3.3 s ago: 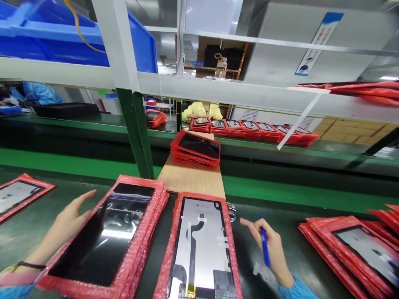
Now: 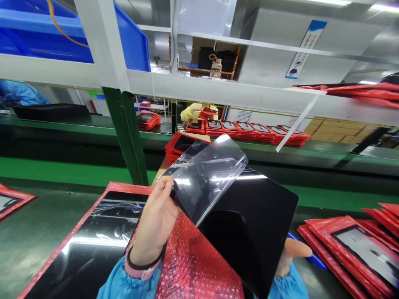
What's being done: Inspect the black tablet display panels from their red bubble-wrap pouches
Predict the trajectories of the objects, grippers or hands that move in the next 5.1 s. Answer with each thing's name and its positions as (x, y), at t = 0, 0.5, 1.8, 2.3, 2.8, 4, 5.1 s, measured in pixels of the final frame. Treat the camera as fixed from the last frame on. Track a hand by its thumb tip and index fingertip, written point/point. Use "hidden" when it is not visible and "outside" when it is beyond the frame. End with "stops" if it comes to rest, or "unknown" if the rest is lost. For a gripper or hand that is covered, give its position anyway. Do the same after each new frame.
black tablet display panel: (234, 212) (196, 189) (197, 204) (186, 217) (187, 223) (195, 232) (208, 244)
blue pen: (309, 253) (266, 247) (267, 269) (279, 269) (285, 274) (258, 250) hidden
left hand: (171, 180)/(172, 182) (129, 189)/(133, 186) (130, 180)/(133, 179) unknown
right hand: (290, 241)/(240, 221) (240, 243)/(239, 193) (236, 263)/(230, 218) (252, 259)/(243, 265) (252, 256)/(244, 264) (220, 263)/(241, 204) (251, 255)/(243, 272)

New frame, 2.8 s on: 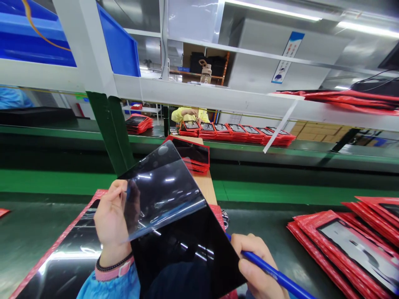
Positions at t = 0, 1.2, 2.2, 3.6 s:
black tablet display panel: (178, 228) (186, 238) (199, 250) (221, 248)
blue pen: (271, 272) (246, 250) hidden hidden
right hand: (240, 257)/(234, 266) (210, 266)/(230, 206) (240, 256)/(232, 275) unknown

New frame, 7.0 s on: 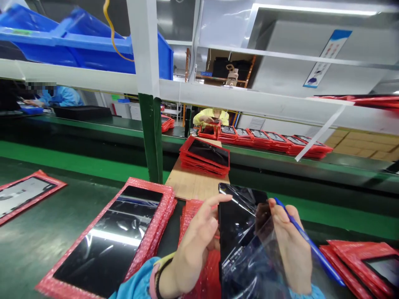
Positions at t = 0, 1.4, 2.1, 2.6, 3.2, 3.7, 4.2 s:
black tablet display panel: (251, 245) (253, 246) (260, 245) (206, 245) (213, 256) stops
blue pen: (308, 241) (329, 248) (351, 252) (342, 201) (328, 168) stops
left hand: (216, 216)/(230, 199) (231, 235)/(232, 207) (228, 261)/(216, 202) (195, 220)/(192, 214) (291, 163)/(288, 161) (302, 157)/(294, 155) (303, 154)/(294, 153)
right hand: (289, 208)/(282, 206) (291, 227)/(315, 224) (302, 234)/(349, 236) (313, 180)/(323, 180) (305, 149)/(299, 146) (309, 150)/(301, 147) (313, 149)/(306, 145)

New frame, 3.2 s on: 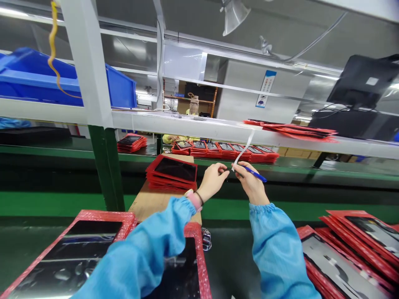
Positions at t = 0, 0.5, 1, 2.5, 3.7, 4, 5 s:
black tablet display panel: (184, 270) (184, 270) (184, 270) (184, 270) (173, 281) (164, 280) (255, 165)
red bubble-wrap pouch: (192, 266) (192, 266) (192, 266) (192, 266) (172, 277) (167, 275) (286, 229)
blue pen: (254, 174) (255, 175) (254, 174) (178, 224) (189, 270) (181, 286) (233, 261)
left hand: (228, 173)/(227, 172) (237, 168)/(234, 166) (237, 165)/(234, 164) (153, 238)/(153, 232) (146, 265)/(142, 267) (145, 271)/(142, 258) (282, 243)/(296, 236)
right hand: (239, 160)/(237, 159) (241, 161)/(239, 159) (243, 160)/(240, 157) (161, 223)/(160, 216) (170, 261)/(168, 251) (164, 288)/(160, 270) unknown

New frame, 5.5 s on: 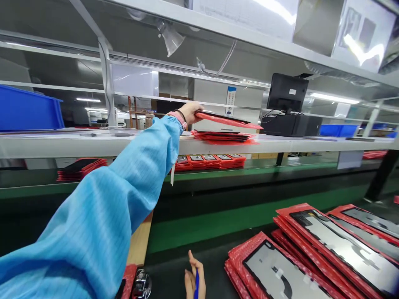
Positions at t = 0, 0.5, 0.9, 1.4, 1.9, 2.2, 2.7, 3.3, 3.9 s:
black tablet display panel: (226, 118) (220, 129) (220, 129) hidden hidden hidden hidden hidden hidden
black tablet display panel: outside outside outside outside outside outside (93, 261) (82, 250) (72, 267)
red bubble-wrap pouch: (226, 122) (214, 130) stops
blue pen: (197, 284) (196, 294) outside outside outside outside (164, 294) (127, 290) (111, 295)
right hand: (188, 268)/(189, 263) (187, 269)/(184, 268) outside outside outside outside (148, 252)/(153, 244) (106, 262)/(118, 247) (96, 256)/(105, 282)

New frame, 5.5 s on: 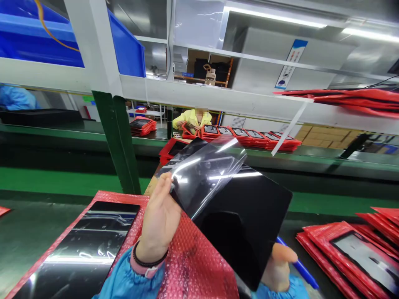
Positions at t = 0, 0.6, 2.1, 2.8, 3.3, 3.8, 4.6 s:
black tablet display panel: (228, 208) (199, 183) (199, 184) (199, 185) (201, 187) (198, 207) (189, 215)
blue pen: hidden (259, 254) (274, 259) (278, 262) (276, 262) (281, 273) (298, 283)
left hand: (170, 175)/(173, 176) (146, 191)/(150, 190) (143, 174)/(147, 172) (146, 173)/(150, 171) (149, 171)/(152, 171) unknown

